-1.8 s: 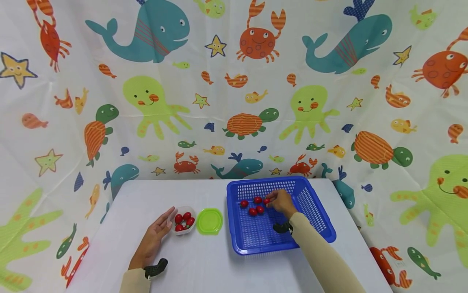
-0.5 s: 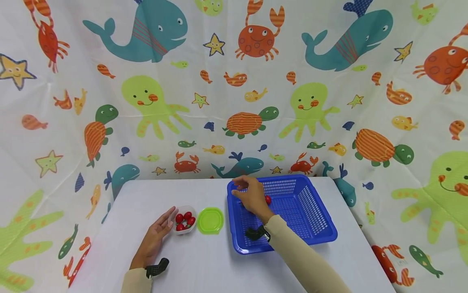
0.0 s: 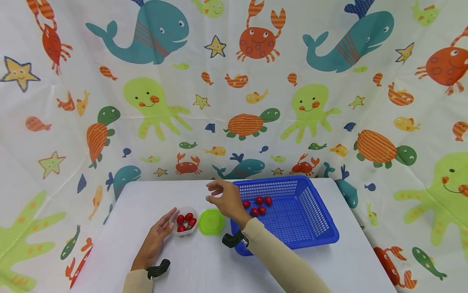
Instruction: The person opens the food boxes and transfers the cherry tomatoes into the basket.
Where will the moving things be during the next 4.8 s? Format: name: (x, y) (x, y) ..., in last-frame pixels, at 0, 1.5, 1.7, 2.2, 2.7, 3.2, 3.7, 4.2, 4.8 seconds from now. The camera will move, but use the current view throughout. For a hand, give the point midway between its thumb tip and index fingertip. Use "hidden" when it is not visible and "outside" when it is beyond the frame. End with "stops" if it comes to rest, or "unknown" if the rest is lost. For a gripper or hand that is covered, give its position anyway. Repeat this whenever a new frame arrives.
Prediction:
right hand: (202, 191) (176, 215) (175, 217) (173, 220) (174, 222) (173, 224) (170, 225) (170, 223) (176, 217)

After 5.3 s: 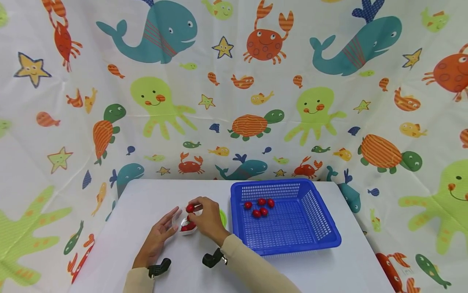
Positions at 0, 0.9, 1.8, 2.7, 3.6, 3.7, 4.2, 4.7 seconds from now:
red cherry tomato: (190, 208) (207, 198) (237, 191) (263, 194) (277, 197) (278, 197) (278, 200) (279, 201)
right hand: (183, 209) (201, 197) (231, 193) (258, 196) (274, 200) stops

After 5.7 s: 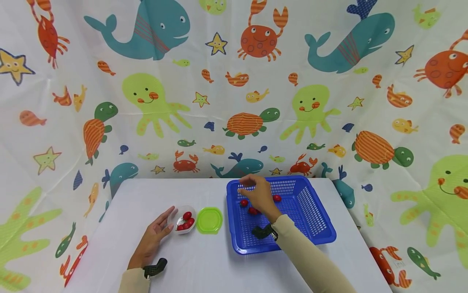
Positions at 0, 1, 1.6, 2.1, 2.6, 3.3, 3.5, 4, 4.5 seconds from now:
red cherry tomato: (187, 216) (187, 216) (187, 216) (187, 216) (180, 217) (178, 218) (175, 219) (175, 220) (177, 215)
right hand: (235, 186) (190, 199) (179, 212) (175, 217) (172, 217) (172, 219) (170, 220) (167, 222) (171, 216)

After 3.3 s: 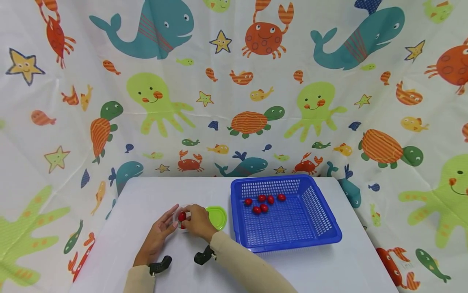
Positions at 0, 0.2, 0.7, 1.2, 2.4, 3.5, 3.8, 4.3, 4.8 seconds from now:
red cherry tomato: (182, 216) (180, 218) (179, 218) (182, 213) (196, 207) (231, 196) (240, 197) (257, 197) (267, 197)
right hand: (177, 217) (175, 218) (172, 220) (175, 214) (191, 207) (226, 196) (235, 197) (252, 199) (263, 199)

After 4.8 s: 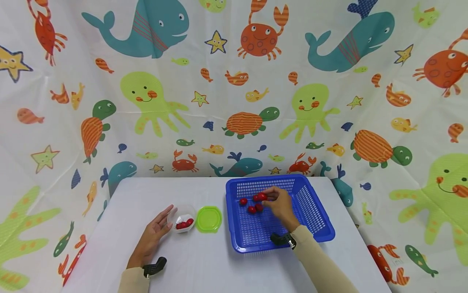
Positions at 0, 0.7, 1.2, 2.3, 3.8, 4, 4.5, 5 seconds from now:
red cherry tomato: (262, 197) (268, 200) (269, 204) (269, 209) stops
right hand: (258, 199) (265, 203) (267, 207) (258, 197) (183, 213) (180, 215) (176, 224) (173, 233)

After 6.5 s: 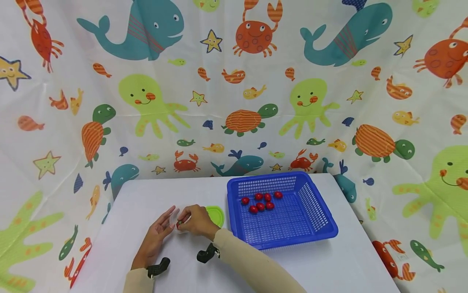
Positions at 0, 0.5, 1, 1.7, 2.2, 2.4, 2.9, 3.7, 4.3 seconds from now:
red cherry tomato: (179, 223) (182, 219) (187, 215) (200, 209) (211, 202) (217, 200) (233, 196) (255, 195) (266, 197)
right hand: (173, 227) (175, 220) (181, 216) (195, 209) (207, 204) (214, 201) (230, 198) (250, 197) (264, 199)

